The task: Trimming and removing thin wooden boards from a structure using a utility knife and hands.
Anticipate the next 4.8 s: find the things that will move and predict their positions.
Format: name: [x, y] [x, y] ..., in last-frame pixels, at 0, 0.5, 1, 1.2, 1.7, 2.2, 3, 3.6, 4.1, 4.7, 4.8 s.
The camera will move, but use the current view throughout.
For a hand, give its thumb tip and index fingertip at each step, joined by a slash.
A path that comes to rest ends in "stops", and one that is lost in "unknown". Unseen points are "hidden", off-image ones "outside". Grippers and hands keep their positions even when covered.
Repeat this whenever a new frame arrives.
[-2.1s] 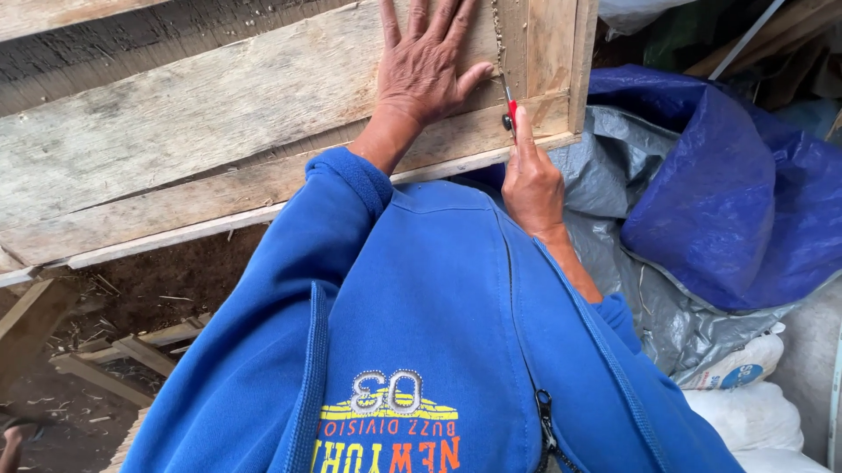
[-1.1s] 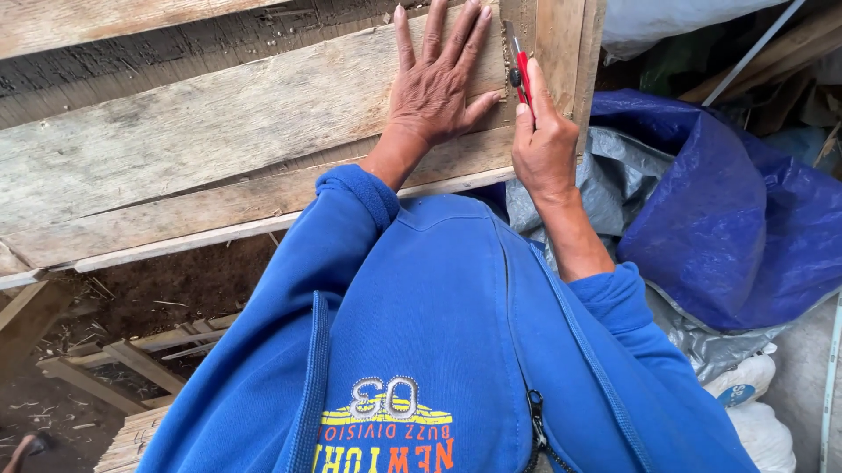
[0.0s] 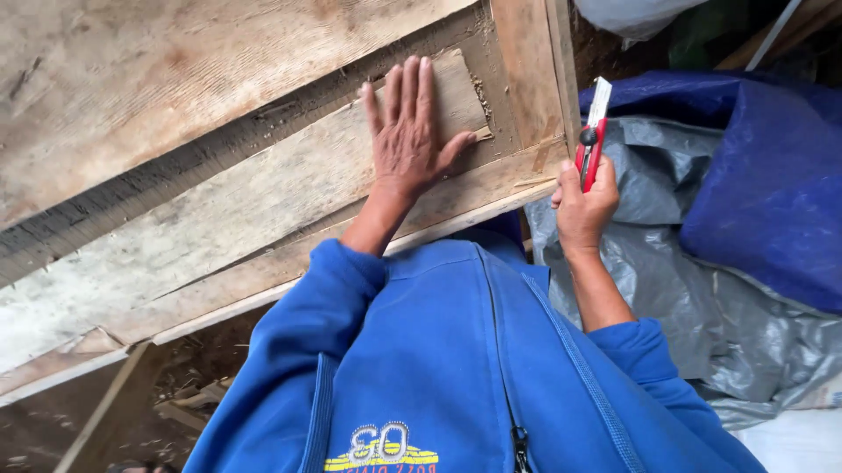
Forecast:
red utility knife: [592, 137] [523, 74] [423, 181] [371, 181] [371, 181] [371, 181] [371, 181] [371, 181] [371, 181] [340, 141] [353, 143]
wide pale veneer board: [230, 204] [235, 210] [199, 213] [192, 208] [156, 214] [158, 227] [266, 152] [294, 132] [249, 144] [195, 143] [212, 131]
left hand: [477, 129]/[423, 61] [433, 90]/[412, 86] [390, 67]/[369, 73] [385, 59]/[364, 63] [337, 24]/[313, 30] [357, 45]/[340, 46] outside [362, 21]/[360, 8] [423, 33]/[430, 23] outside outside
right hand: [568, 160]/[575, 168] [529, 93]/[539, 69] [449, 140]/[463, 109] [458, 128]/[473, 75] [469, 120]/[479, 82] [460, 120]/[460, 117] [559, 72]/[577, 36] [561, 68]/[585, 46] [553, 69]/[569, 37] [359, 160]/[358, 134] [381, 157]/[376, 149]

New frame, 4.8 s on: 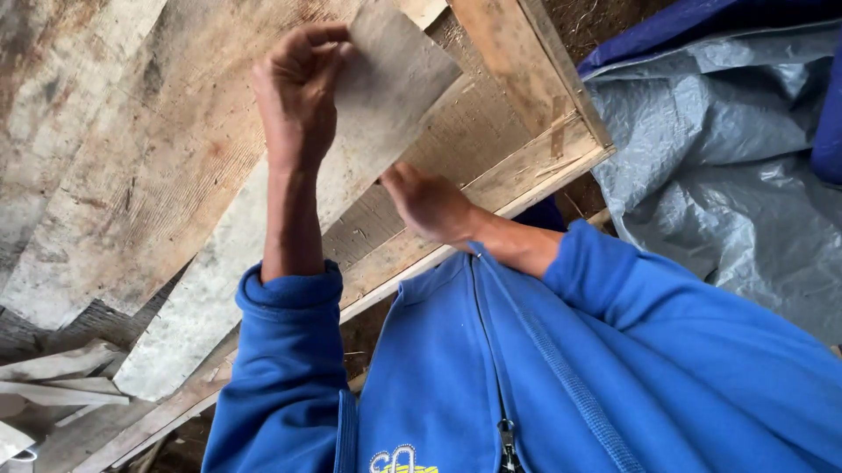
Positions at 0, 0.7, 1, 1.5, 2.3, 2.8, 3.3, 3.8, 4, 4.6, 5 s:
red utility knife: [379, 180] [567, 108] [542, 107] [543, 101] [558, 99] [560, 93] [533, 110] [508, 112] [506, 113] [508, 122] [519, 132]
wide pale veneer board: [250, 217] [294, 251] [299, 263] [295, 267] [297, 272] [304, 274] [291, 276] [294, 273] [299, 265] stops
left hand: [348, 44]/[353, 30] [437, 81]/[438, 66] [449, 105]/[445, 95] [447, 112]/[445, 96] [450, 106]/[457, 92] [453, 119]/[454, 94] [419, 109]/[421, 102] [471, 124]/[437, 86] [474, 121]/[439, 84] [480, 119]/[446, 88] [480, 119]/[447, 86]
right hand: [400, 191]/[394, 185] [551, 130]/[557, 118] [534, 136]/[539, 120] [531, 135]/[542, 127] [536, 137]/[548, 134] [535, 138]/[546, 133] [525, 142]/[527, 120] [516, 143]/[504, 106] [515, 144]/[501, 109] [519, 157]/[506, 121] [527, 164]/[513, 128]

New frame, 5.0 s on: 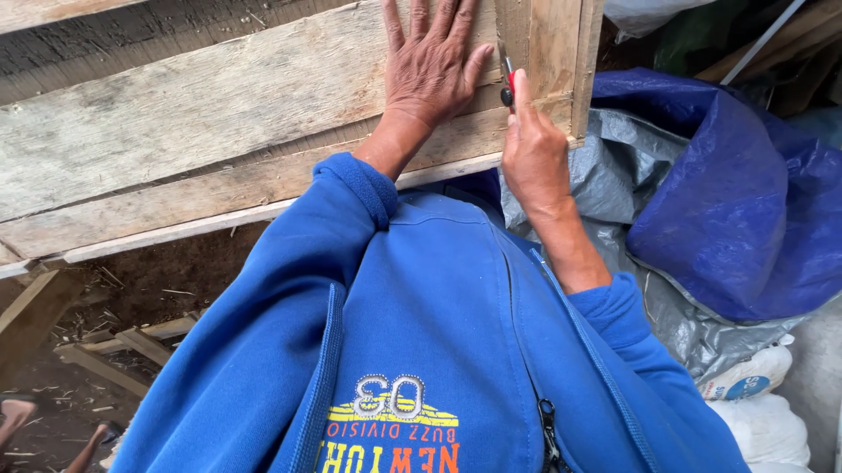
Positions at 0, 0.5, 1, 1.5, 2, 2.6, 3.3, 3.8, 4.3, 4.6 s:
red utility knife: [509, 85] [514, 67] [510, 81] [513, 102] [513, 66] [510, 99] [510, 114] [612, 80] [616, 90] [611, 95]
wide pale veneer board: [224, 105] [224, 105] [224, 105] [224, 105] [224, 105] [224, 105] [224, 105] [226, 77] [275, 59] [278, 79]
left hand: [490, 48]/outside [491, 49]/outside [492, 49]/outside [493, 51]/outside [491, 47]/outside [493, 47]/outside [493, 47]/outside [489, 44]/outside outside [460, 3]/outside
right hand: [514, 116]/[525, 69] [523, 96]/[528, 48] [517, 114]/[523, 68] [520, 134]/[523, 91] [522, 98]/[528, 51] [514, 131]/[522, 85] [519, 143]/[523, 101] [587, 104]/[620, 72] [595, 96]/[617, 76] [586, 98]/[602, 89]

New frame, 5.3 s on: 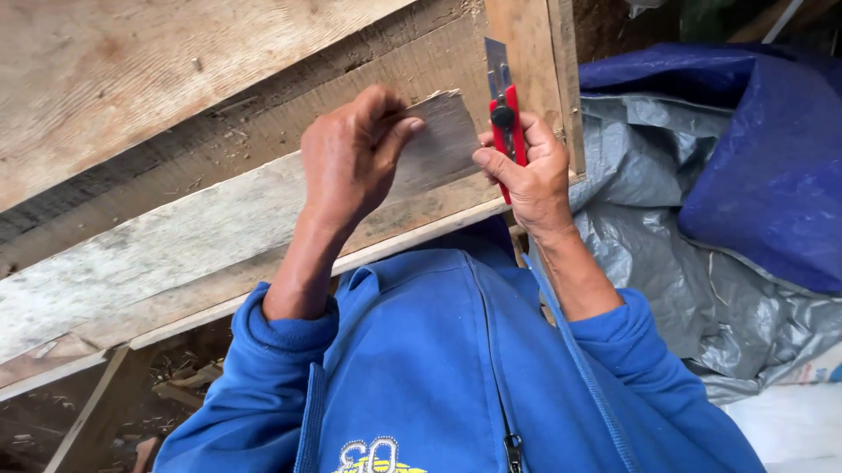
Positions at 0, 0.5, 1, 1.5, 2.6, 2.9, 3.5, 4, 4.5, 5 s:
red utility knife: [504, 116] [590, 130] [563, 157] [612, 156] [587, 159] [576, 159] [526, 135] [466, 113] [489, 100] [483, 94]
wide pale veneer board: [217, 230] [218, 251] [227, 257] [225, 245] [214, 227] [210, 221] [204, 222] [167, 233] [177, 199] [177, 199]
left hand: [419, 121]/[399, 121] [432, 146]/[416, 145] [474, 156]/[456, 155] [467, 134]/[451, 131] [452, 90]/[445, 98] [447, 87]/[447, 82] [412, 140]/[388, 91] [237, 218]/[173, 191] [222, 228]/[147, 199] [216, 226]/[139, 193]
right hand: [478, 151]/[497, 124] [548, 155]/[566, 144] [523, 190]/[530, 168] [555, 173]/[559, 172] [557, 175]/[556, 173] [553, 175]/[554, 170] [514, 156]/[519, 153] [470, 132]/[477, 130] [483, 122]/[491, 125] [477, 122]/[483, 116]

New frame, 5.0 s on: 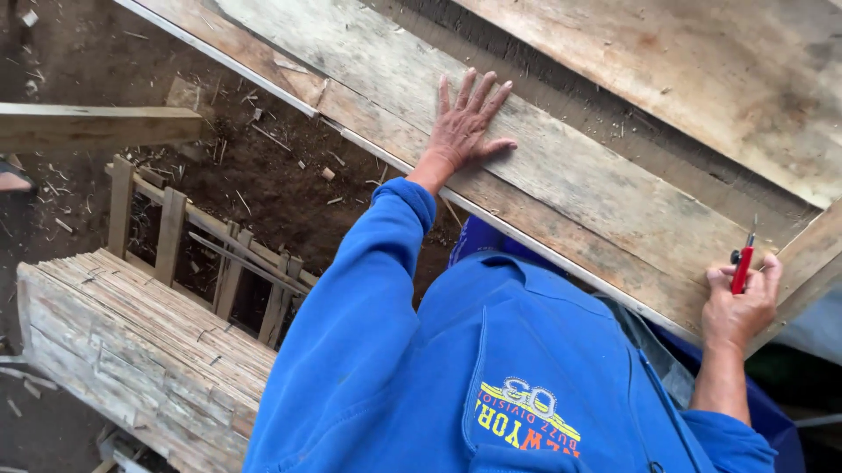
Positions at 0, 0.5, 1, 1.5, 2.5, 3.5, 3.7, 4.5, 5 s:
red utility knife: [743, 260] [738, 255] [732, 232] [642, 110] [665, 137] [747, 373] [779, 415] [726, 325] outside
narrow dark-stained veneer strip: hidden hidden outside outside outside [624, 23] [610, 43] [533, 51] [483, 57]
left hand: [516, 146]/[509, 84] [514, 119]/[493, 67] outside outside outside outside [619, 51]/[611, 47] unknown
right hand: [715, 269]/[725, 270] [724, 273]/[728, 269] [704, 232]/[710, 234] [607, 124]/[621, 124] [617, 162]/[641, 145] [694, 374]/[715, 371] [717, 401]/[741, 408] [684, 322]/[697, 324] [804, 327]/[809, 336]

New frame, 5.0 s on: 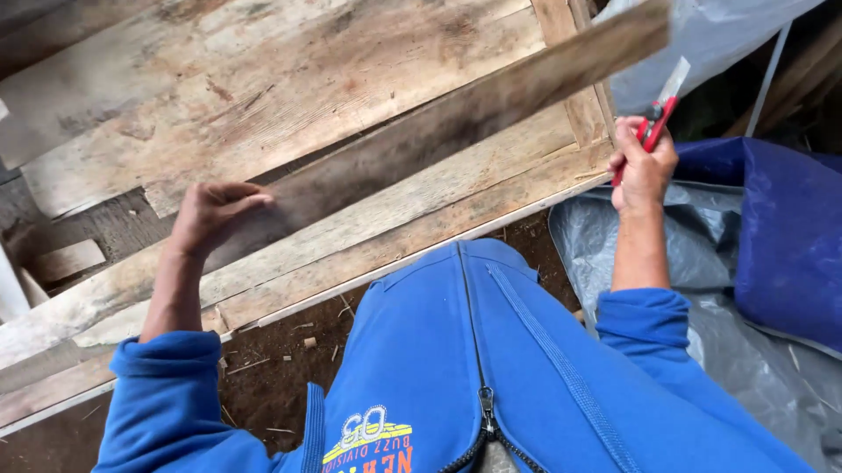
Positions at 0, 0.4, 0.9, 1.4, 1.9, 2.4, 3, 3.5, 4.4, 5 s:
red utility knife: [657, 116] [564, 94] [540, 90] [559, 78] [574, 77] [553, 77] stops
narrow dark-stained veneer strip: [283, 206] [269, 211] [254, 197] [262, 198] [267, 196] [257, 203] [253, 200] [267, 196] [269, 191] [268, 189]
left hand: [267, 201]/[268, 197] [253, 210]/[249, 209] [238, 203]/[225, 204] [241, 214]/[224, 212] [248, 215]/[227, 210] [255, 203]/[232, 203] [247, 193]/[228, 196] [268, 205]/[243, 188] [268, 202]/[240, 196] [252, 191]/[250, 187]
right hand: [620, 124]/[629, 124] [542, 112]/[555, 99] [522, 111]/[542, 85] [538, 99]/[553, 80] [554, 99]/[561, 86] [540, 98]/[550, 85] [545, 99]/[552, 85] [542, 98]/[548, 83] [542, 98]/[552, 74] [546, 95]/[552, 71]

